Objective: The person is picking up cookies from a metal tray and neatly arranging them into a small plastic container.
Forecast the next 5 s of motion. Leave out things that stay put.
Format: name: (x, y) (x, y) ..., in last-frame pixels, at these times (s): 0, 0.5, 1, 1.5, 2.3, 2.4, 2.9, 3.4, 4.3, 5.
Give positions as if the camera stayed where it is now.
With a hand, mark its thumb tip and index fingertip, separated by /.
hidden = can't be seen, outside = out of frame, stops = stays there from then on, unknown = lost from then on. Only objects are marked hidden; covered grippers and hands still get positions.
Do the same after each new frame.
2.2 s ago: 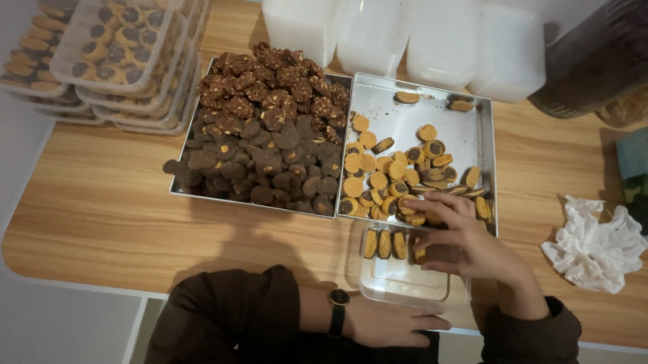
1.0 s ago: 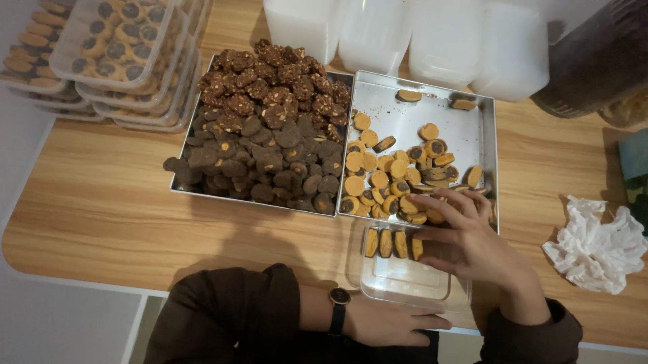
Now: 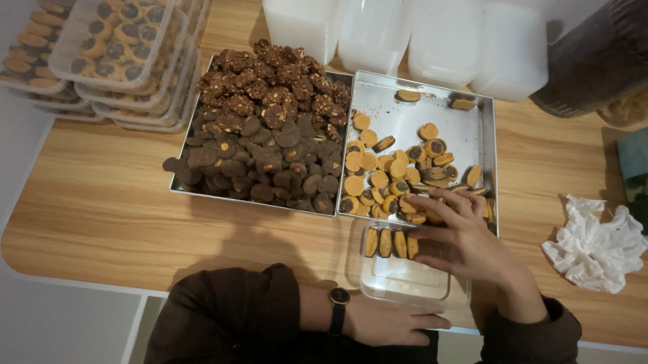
left hand: (414, 347)/(420, 343) (414, 346)/(421, 342) (415, 342)/(424, 341) (412, 340)/(425, 343) (414, 355)/(428, 348) (413, 351)/(429, 347) (412, 362)/(427, 348) (414, 343)/(427, 344) (412, 354)/(417, 343) (411, 354)/(417, 344)
right hand: (415, 258)/(408, 237) (414, 260)/(403, 235) (409, 263)/(399, 248) (456, 200)/(453, 190) (489, 175)/(486, 166) (487, 176)/(486, 164) (477, 177)/(480, 162) (476, 172)/(474, 163) (488, 169)/(485, 164) (490, 177)/(490, 173)

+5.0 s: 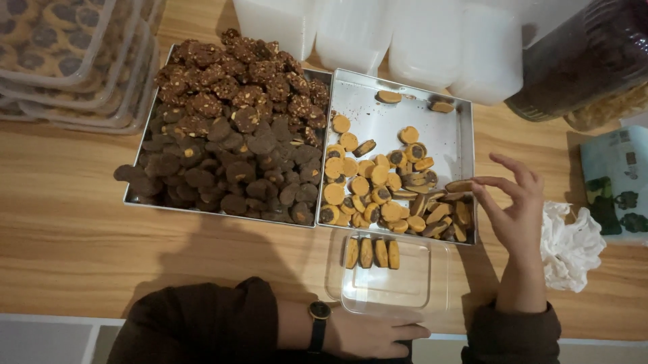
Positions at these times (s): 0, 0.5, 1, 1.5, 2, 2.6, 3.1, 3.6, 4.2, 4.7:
yellow chocolate-filled cookie: (459, 186) (418, 247) (413, 254) (410, 257) (411, 257) (407, 256) stops
right hand: (472, 185)/(472, 182) (426, 263)/(427, 254) (416, 275)/(417, 268) (416, 276)/(407, 254) (416, 268)/(410, 255) (411, 269)/(409, 258) (409, 268)/(406, 256) (412, 258)/(400, 254) (391, 287)/(379, 260) (411, 238)/(404, 209)

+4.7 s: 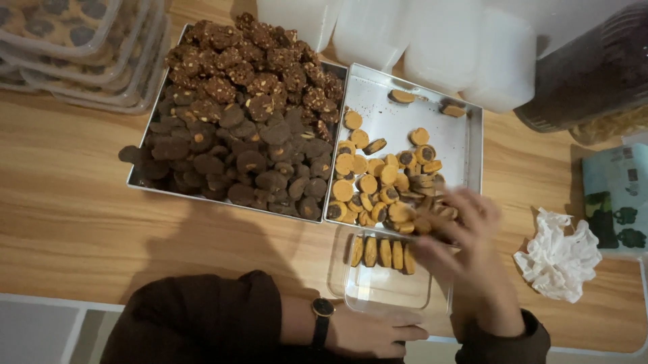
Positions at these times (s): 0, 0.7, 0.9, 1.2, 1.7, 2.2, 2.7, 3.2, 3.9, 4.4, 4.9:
yellow chocolate-filled cookie: (467, 220) (467, 220) (467, 220) (465, 223) (464, 226) (472, 241) (474, 231) (436, 267) (426, 269) (423, 268) (422, 262)
left hand: (393, 356)/(396, 352) (388, 359)/(399, 353) (387, 362)/(395, 355) (391, 363)/(395, 353) outside/(395, 353) (395, 362)/(403, 353) (391, 361)/(398, 351) (393, 350)/(410, 351) (390, 357)/(396, 351) stops
right hand: (420, 240)/(415, 211) (469, 225)/(461, 205) (468, 227)/(461, 204) (463, 234)/(463, 217) (466, 234)/(458, 217) (481, 247)/(475, 238) (482, 241)/(477, 226) (442, 275)/(441, 264) (427, 269)/(422, 255) (427, 279)/(423, 267) (426, 274)/(421, 266)

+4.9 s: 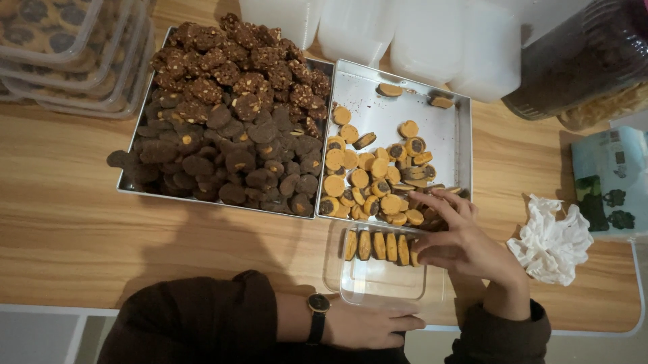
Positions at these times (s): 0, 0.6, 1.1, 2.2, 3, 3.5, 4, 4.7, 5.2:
yellow chocolate-filled cookie: hidden hidden hidden (435, 208) (435, 245) (428, 245) (426, 249) (424, 253) (424, 255)
right hand: (420, 264)/(414, 256) (423, 262)/(415, 252) (442, 221)/(443, 215) (440, 208)/(441, 204) (442, 261)/(446, 258) (431, 259)/(438, 256) (435, 263)/(436, 260) (429, 266)/(422, 257) (429, 260)/(422, 258)

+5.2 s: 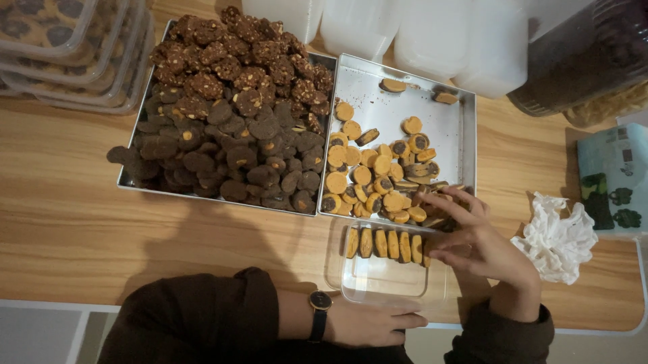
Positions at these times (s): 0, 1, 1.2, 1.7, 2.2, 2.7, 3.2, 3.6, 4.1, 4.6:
yellow chocolate-filled cookie: (381, 243) (381, 243) (381, 243) (381, 243) (381, 243) (381, 244) (382, 245) (381, 248) (387, 282) (389, 280)
right hand: (433, 258)/(426, 256) (427, 252)/(417, 250) (417, 254)/(407, 247) (397, 265)/(382, 236) (363, 283)/(353, 250) (364, 266)/(360, 237) (373, 261)/(375, 230) (371, 267)/(374, 230) (376, 269)/(374, 248) (391, 292)/(386, 260)

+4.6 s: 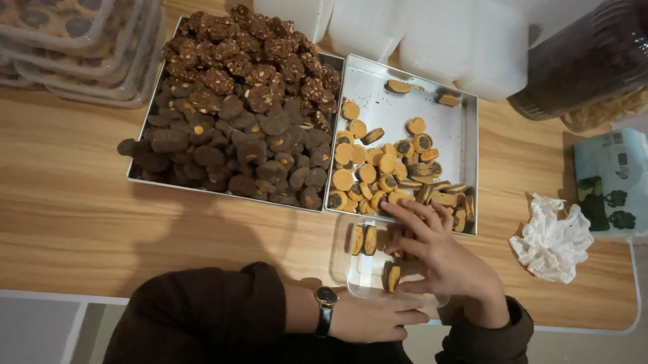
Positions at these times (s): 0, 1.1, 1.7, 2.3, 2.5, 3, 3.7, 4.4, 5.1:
yellow chocolate-filled cookie: (397, 241) (397, 241) (397, 243) (385, 242) stops
yellow chocolate-filled cookie: (409, 247) (409, 247) (409, 247) (409, 247) (409, 247) (406, 245) (395, 243) stops
yellow chocolate-filled cookie: (392, 277) (433, 204) hidden hidden hidden hidden hidden hidden hidden
yellow chocolate-filled cookie: hidden hidden hidden hidden hidden hidden hidden (446, 201) (445, 226)
right hand: (394, 288)/(390, 256) (437, 216)/(449, 200) (405, 258)/(403, 237) (389, 257)/(385, 235) (386, 256)/(383, 236) (411, 259)/(404, 235) (401, 255)/(396, 231) (440, 205)/(445, 193) (445, 237)/(450, 228)

